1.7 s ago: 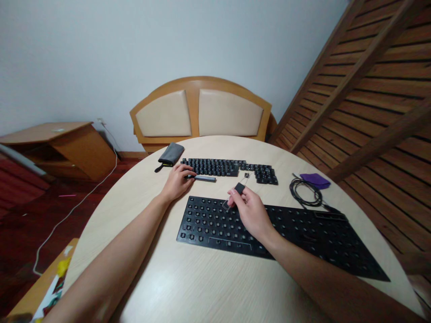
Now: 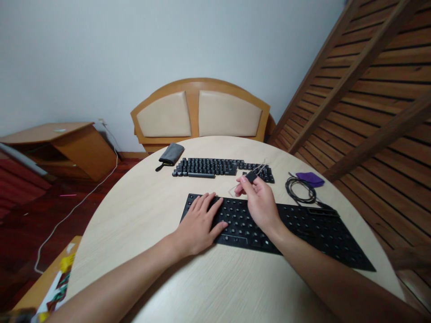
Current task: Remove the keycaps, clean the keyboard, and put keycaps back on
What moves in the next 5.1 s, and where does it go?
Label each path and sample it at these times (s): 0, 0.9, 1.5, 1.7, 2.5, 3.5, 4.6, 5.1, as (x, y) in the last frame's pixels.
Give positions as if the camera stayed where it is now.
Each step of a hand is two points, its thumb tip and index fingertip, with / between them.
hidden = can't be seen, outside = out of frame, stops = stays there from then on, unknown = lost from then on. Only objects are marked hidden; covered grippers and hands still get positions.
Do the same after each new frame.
black keyboard base: (268, 228) (229, 227) (228, 241) stops
wire keycap puller with black handle: (251, 177) (224, 212) (229, 212) (233, 210) (225, 224) (214, 211) stops
left hand: (227, 223)/(223, 201) (193, 229)/(204, 198) (192, 260)/(209, 213) (198, 265)/(212, 218) (223, 223)/(221, 228) (213, 208)/(208, 212) stops
right hand: (241, 175)/(237, 182) (217, 220)/(214, 219) (222, 217)/(221, 222) (223, 214)/(227, 222) (222, 250)/(229, 242) (270, 180)/(273, 179) (266, 180)/(264, 177) (267, 181)/(266, 178)

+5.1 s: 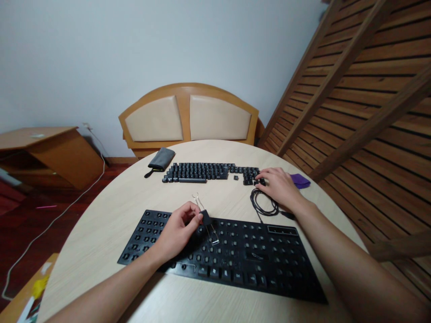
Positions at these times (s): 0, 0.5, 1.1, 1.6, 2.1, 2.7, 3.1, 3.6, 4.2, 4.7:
wire keycap puller with black handle: (205, 218) (205, 218) (205, 218) (206, 218) (200, 235) (199, 253) (198, 254) (191, 255) (201, 260) (199, 254)
left hand: (205, 215)/(199, 219) (205, 215)/(199, 219) (205, 215)/(198, 219) (203, 216)/(200, 219) (196, 233)/(193, 232) (193, 261)/(189, 257) (195, 259)/(203, 263) (188, 261)/(192, 264) (196, 265)/(196, 274) (197, 261)/(194, 267)
right hand: (258, 183)/(256, 180) (260, 178)/(253, 177) (256, 178)/(249, 175) (257, 176)/(251, 174) (208, 264)/(209, 249) (206, 287)/(212, 267) (204, 285)/(215, 268) (204, 290)/(207, 268) (205, 288)/(212, 270) (205, 287)/(214, 269)

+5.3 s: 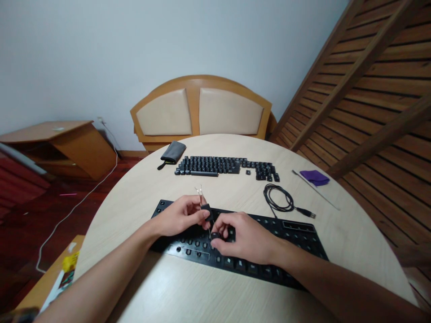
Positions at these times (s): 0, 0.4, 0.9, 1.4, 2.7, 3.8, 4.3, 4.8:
wire keycap puller with black handle: (206, 212) (207, 199) (209, 200) (208, 199) (208, 198) (202, 193) (203, 193) (206, 197)
black keycap: (215, 237) (221, 211) (223, 208) (226, 204) (226, 204) (222, 175) stops
left hand: (212, 214)/(204, 219) (212, 201)/(209, 208) (215, 202)/(213, 212) (215, 201)/(208, 208) (217, 198)/(213, 205) (210, 192)/(203, 199) (210, 192)/(204, 199) (214, 196)/(211, 205)
right hand: (214, 244)/(213, 238) (217, 215)/(215, 210) (219, 212)/(217, 206) (221, 209)/(218, 200) (219, 213)/(218, 202) (223, 176)/(223, 175) (225, 177)/(221, 174) (222, 177)/(220, 173)

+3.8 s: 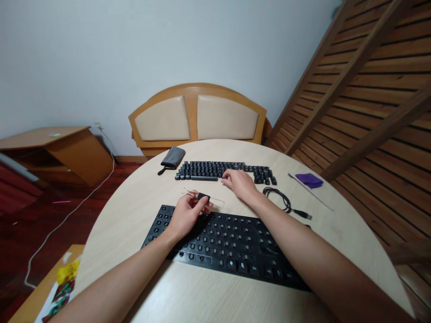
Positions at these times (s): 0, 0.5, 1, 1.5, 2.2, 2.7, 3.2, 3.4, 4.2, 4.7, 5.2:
wire keycap puller with black handle: (203, 197) (204, 197) (207, 201) (213, 225) (218, 240) (220, 245) (222, 249) (217, 253) (229, 258) (229, 250) (219, 232)
left hand: (211, 196)/(204, 203) (211, 196)/(205, 203) (215, 200)/(212, 209) (219, 229)/(215, 237) (220, 246)/(217, 254) (225, 253)/(219, 259) (227, 257)/(225, 261) (223, 261)/(217, 267) (227, 264)/(223, 270) (229, 256)/(227, 262) (229, 244)/(218, 244)
right hand: (222, 180)/(223, 179) (224, 181)/(220, 178) (221, 181)/(220, 177) (231, 189)/(228, 190) (238, 277)/(236, 255) (236, 279)/(235, 259) (234, 278)/(235, 261) (234, 279)/(236, 262) (237, 278)/(234, 259) (234, 276)/(232, 258) (230, 267)/(231, 257)

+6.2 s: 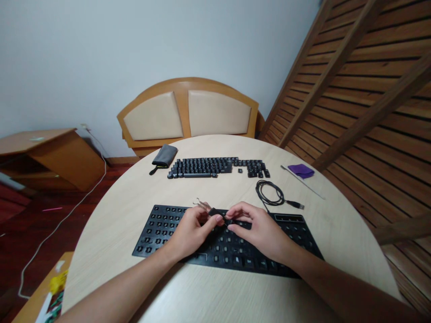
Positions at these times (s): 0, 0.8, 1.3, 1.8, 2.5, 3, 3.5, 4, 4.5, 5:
wire keycap puller with black handle: (215, 214) (198, 196) (200, 197) (201, 197) (201, 198) (202, 199) (211, 215) (224, 239) (225, 241) (232, 254)
black keycap: (230, 222) (237, 220) (232, 180) (223, 171) (221, 175) stops
left hand: (223, 216)/(221, 225) (207, 196)/(204, 203) (208, 196)/(205, 205) (208, 197)/(205, 204) (207, 198)/(205, 205) (208, 199)/(206, 207) (216, 218)/(216, 223) (230, 247)/(230, 250) (230, 245)/(218, 255) (235, 258)/(231, 266)
right hand: (230, 227)/(227, 218) (235, 225)/(229, 220) (232, 183)/(227, 180) (223, 175)/(219, 172) (223, 176)/(220, 174) (221, 171)/(222, 168) (241, 256)/(227, 218) (246, 284)/(238, 254) (245, 281)/(238, 256) (245, 279)/(237, 256)

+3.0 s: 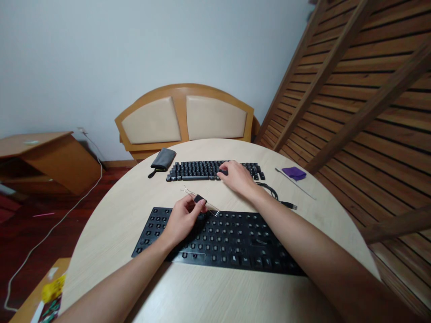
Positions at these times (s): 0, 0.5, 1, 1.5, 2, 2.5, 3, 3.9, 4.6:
wire keycap puller with black handle: (200, 200) (209, 216) (222, 238) (223, 240) (229, 253) (230, 253) (226, 237) (216, 217) (217, 218)
black keycap: (234, 260) (234, 260) (234, 260) (234, 260) (234, 259) (234, 258) (234, 257) (230, 225) (233, 223)
left hand: (206, 200)/(204, 208) (214, 218)/(214, 223) (228, 245)/(227, 249) (227, 243)/(216, 254) (233, 257)/(229, 264) (235, 262)/(231, 264) (233, 246)/(227, 255) (222, 220)/(217, 227) (224, 220)/(220, 225)
right hand: (219, 173)/(220, 170) (238, 255)/(225, 219) (243, 281)/(236, 252) (242, 279)/(236, 255) (242, 277)/(235, 255) (242, 278)/(234, 254) (237, 272)/(236, 256) (231, 228)/(229, 221) (231, 228)/(227, 222)

